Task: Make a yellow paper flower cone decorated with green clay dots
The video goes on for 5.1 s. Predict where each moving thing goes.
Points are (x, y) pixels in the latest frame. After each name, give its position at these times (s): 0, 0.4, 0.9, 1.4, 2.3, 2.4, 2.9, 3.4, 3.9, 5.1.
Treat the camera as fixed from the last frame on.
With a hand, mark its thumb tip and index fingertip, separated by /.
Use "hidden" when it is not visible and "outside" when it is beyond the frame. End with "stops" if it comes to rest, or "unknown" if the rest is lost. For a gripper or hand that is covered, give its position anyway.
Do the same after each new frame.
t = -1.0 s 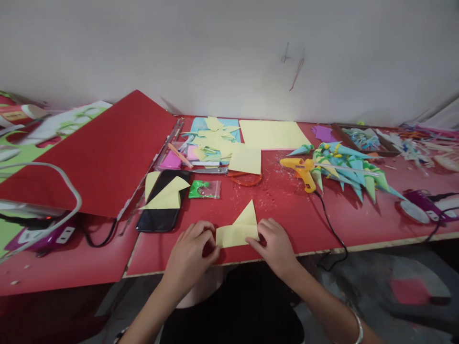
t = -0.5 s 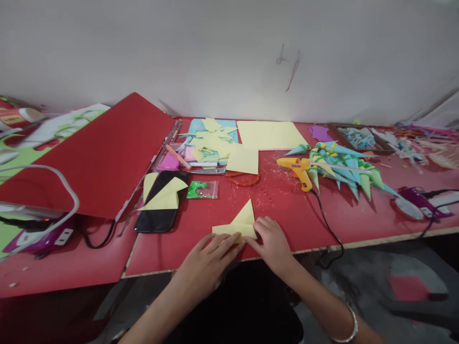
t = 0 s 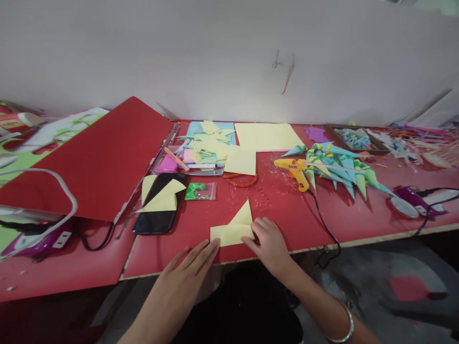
left hand: (189, 272)/(219, 249) (191, 274)/(213, 251) (196, 272)/(215, 250) (196, 273)/(216, 249) (202, 262)/(213, 249) (204, 253)/(214, 244) (224, 230)/(231, 220) (233, 224)/(235, 208) stops
right hand: (242, 235)/(252, 240) (242, 239)/(234, 225) (234, 260)/(224, 246) (262, 251)/(248, 241) (238, 239)/(230, 225) (240, 233)/(231, 233) (251, 211)/(241, 219) (248, 211)/(244, 208) (251, 216)/(245, 214) (274, 230)/(267, 228)

